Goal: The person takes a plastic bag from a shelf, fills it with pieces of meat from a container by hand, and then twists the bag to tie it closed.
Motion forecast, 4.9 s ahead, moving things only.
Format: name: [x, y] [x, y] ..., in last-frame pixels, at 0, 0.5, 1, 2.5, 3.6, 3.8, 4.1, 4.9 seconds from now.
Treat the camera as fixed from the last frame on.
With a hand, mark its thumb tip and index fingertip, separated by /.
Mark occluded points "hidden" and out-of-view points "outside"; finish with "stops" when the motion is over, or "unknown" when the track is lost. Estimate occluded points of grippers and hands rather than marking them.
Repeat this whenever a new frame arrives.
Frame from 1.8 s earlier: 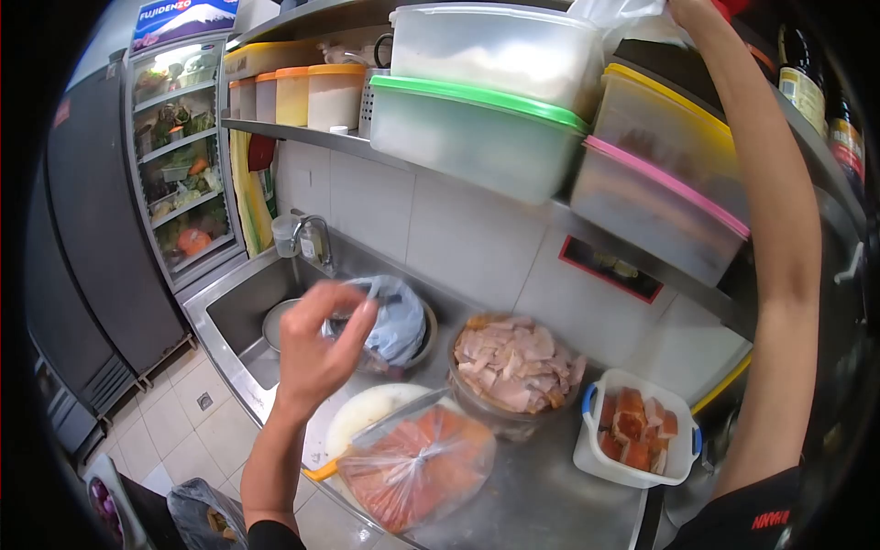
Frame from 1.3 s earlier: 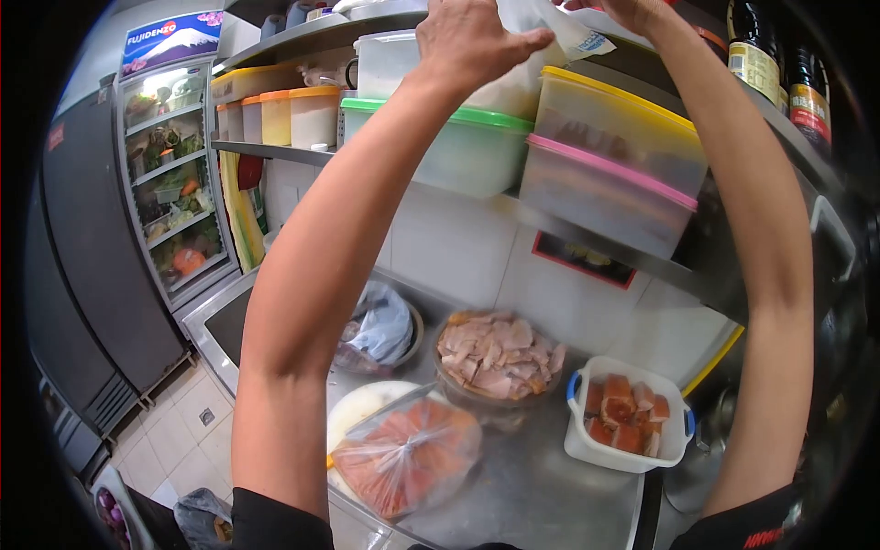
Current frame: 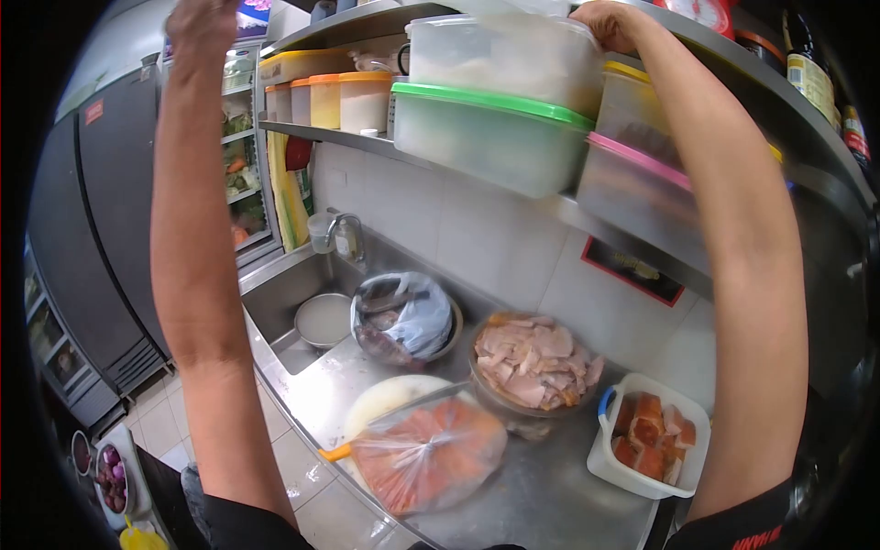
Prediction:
clear plastic bag with blue print: [502, 7] [165, 109] [209, 233] outside [602, 526] [609, 521] [607, 529] [628, 546]
left hand: outside [49, 208]/[56, 202] [62, 236]/[74, 222] [234, 501]/[209, 457] [546, 492]/[551, 493] [575, 479]/[574, 485] [615, 495]/[603, 508] [625, 539]/[627, 534]
right hand: [569, 38]/[557, 38] [561, 29]/[560, 42] outside [524, 518]/[485, 521] [645, 531]/[654, 545] [645, 547]/[659, 547] [620, 536]/[637, 515] [636, 539]/[627, 536]

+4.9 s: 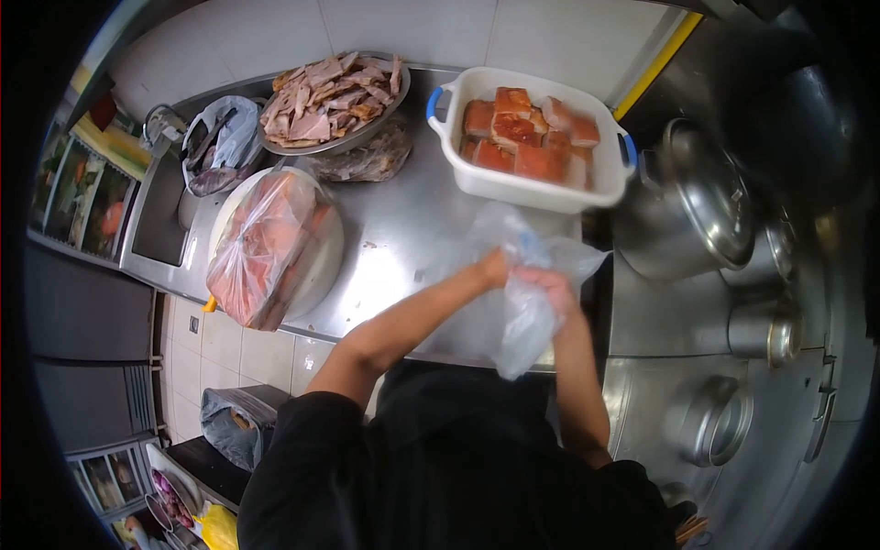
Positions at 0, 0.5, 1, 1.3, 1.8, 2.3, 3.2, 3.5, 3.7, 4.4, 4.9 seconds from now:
clear plastic bag with blue print: [529, 282] [506, 266] [458, 281] [457, 285] [468, 289] [457, 291] [453, 298] [452, 294] [452, 294] [452, 293] [455, 282]
left hand: [529, 272]/[530, 264] [447, 292]/[459, 243] [419, 304]/[425, 242] [416, 298]/[413, 253] [450, 300]/[445, 261] [411, 310]/[417, 274] [411, 295]/[412, 279] [409, 303]/[411, 287] [406, 293]/[413, 287] [426, 315]/[422, 267] [439, 293]/[429, 287]
right hand: [522, 269]/[509, 267] [587, 270]/[602, 252] [495, 313]/[496, 259] [499, 317]/[497, 261] [502, 304]/[501, 269] [515, 314]/[509, 288] [506, 314]/[501, 282] [504, 311]/[499, 278] [500, 313]/[501, 274] [472, 324]/[454, 285] [463, 311]/[453, 286]

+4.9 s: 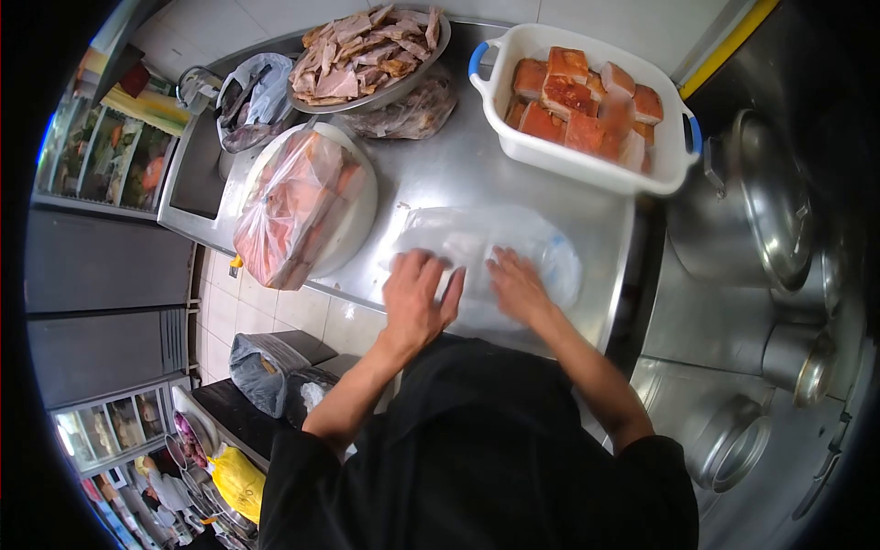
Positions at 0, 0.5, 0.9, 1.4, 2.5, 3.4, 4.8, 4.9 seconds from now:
pork belly chunk with dark patches: [567, 95] [561, 89] [552, 84] [466, 267] [451, 253] stops
pork belly chunk with orange skin: [587, 133] [587, 133] [587, 133] [587, 133] [587, 133] [485, 256] stops
pork belly chunk with orange skin: [568, 65] [568, 65] [568, 65] [568, 65] [568, 65] [568, 65] [581, 64] [589, 109]
left hand: [460, 273]/[449, 267] [406, 275]/[421, 250] [412, 259]/[407, 240] [403, 244]/[394, 225] [400, 253]/[390, 237] [406, 246]/[397, 236] stops
right hand: [492, 287]/[485, 259] [557, 106]/[580, 72] [551, 101]/[569, 69] [454, 270]/[473, 250] [552, 138]/[586, 117] [475, 260]/[487, 237] [584, 57]/[577, 60] [612, 109]/[591, 99]

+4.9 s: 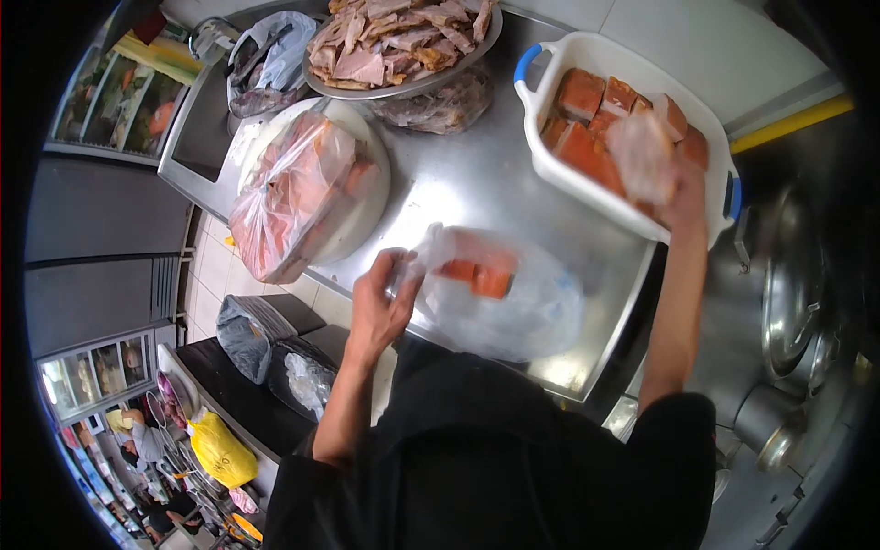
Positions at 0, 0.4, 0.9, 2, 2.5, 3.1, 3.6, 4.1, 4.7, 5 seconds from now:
clear plastic bag with blue print: [499, 293] [497, 307] [503, 307] [506, 295] [511, 313] [502, 322] [521, 305] [520, 327] [501, 329] [496, 332]
pork belly chunk with orange skin: [641, 155] [539, 283] [532, 283] [526, 288] stops
pork belly chunk with pale side: [671, 117] [671, 117] [671, 117] [672, 150] [567, 293] [568, 285] [555, 301] stops
left hand: [418, 274]/[408, 257] [425, 277]/[416, 260] [429, 289]/[420, 273] [421, 290]/[412, 275] [432, 300]/[427, 283] [441, 322]/[435, 302] [420, 318]/[419, 295] [388, 278]/[379, 258] [406, 312]/[405, 260] [395, 353]/[388, 241]
right hand: [666, 164]/[645, 143] [525, 292]/[546, 273] [509, 304]/[544, 270] [675, 156]/[673, 129] [564, 295]/[580, 277] [553, 280]/[589, 271] [609, 296]/[605, 299] [632, 351]/[649, 346] [519, 353]/[530, 310] [524, 374]/[528, 318]

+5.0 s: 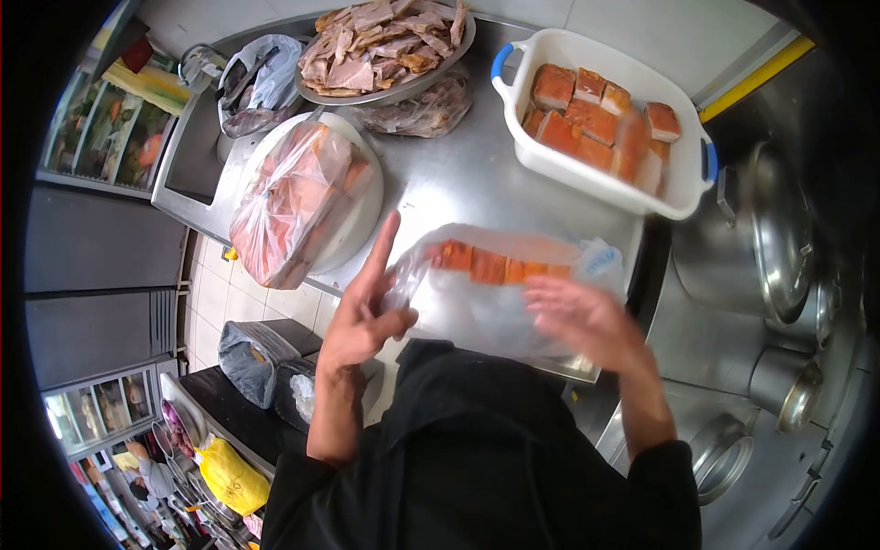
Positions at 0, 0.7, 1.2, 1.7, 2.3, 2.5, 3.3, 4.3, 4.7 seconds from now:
clear plastic bag with blue print: [502, 291] [494, 271] [498, 285] [497, 287] [482, 301] [484, 299] [510, 266] [506, 256] [491, 305]
oblong pork belly chunk: [558, 133] [547, 130] [551, 122] [493, 333] [448, 319] [447, 312] [456, 293] stops
oblong pork belly chunk: [553, 87] [553, 87] [553, 87] [553, 87] [553, 87] [553, 87] [553, 87] [522, 298] [485, 314]
left hand: [406, 324]/[392, 216] [412, 315]/[383, 224] [423, 304]/[396, 262] [418, 305]/[417, 260] [423, 330]/[424, 281] [428, 338]/[431, 288] [423, 365]/[403, 256] [429, 351]/[426, 255] [423, 374]/[434, 274]
right hand: [535, 329]/[530, 280] [544, 150]/[531, 109] [544, 138]/[552, 102] [529, 382]/[466, 301] [447, 324]/[422, 288] [442, 318]/[425, 284] [568, 102]/[578, 59] [555, 352]/[493, 258] [486, 333]/[483, 278]

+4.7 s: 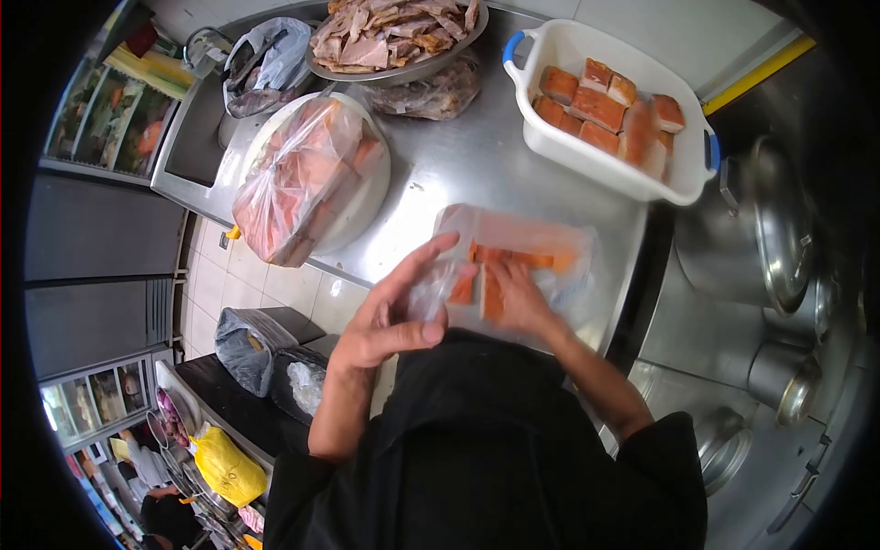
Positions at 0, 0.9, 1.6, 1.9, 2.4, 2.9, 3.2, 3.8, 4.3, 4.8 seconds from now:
clear plastic bag with blue print: [512, 269] [495, 282] [530, 268] [545, 254] [540, 224] [537, 224] [513, 233] [511, 270] [503, 284] [540, 277]
oblong pork belly chunk: [598, 109] [598, 109] [598, 109] [598, 109] [598, 109] [591, 102] [602, 72] [532, 294] [524, 292] [540, 296]
left hand: [443, 339]/[451, 240] [437, 345]/[446, 262] [458, 341]/[453, 232] [439, 331]/[433, 214] [441, 325]/[427, 220] [452, 317]/[436, 219] [449, 321]/[432, 227] [445, 353]/[453, 248] [442, 365]/[462, 259] [422, 353]/[439, 240]
right hand: [493, 314]/[491, 257] [489, 322]/[513, 299] [498, 316]/[516, 305] [577, 184]/[581, 162] [598, 139]/[598, 109] [587, 118]/[599, 96] [588, 93]/[604, 77] [522, 294]/[538, 285] [508, 282]/[546, 275] [630, 234]/[634, 218]

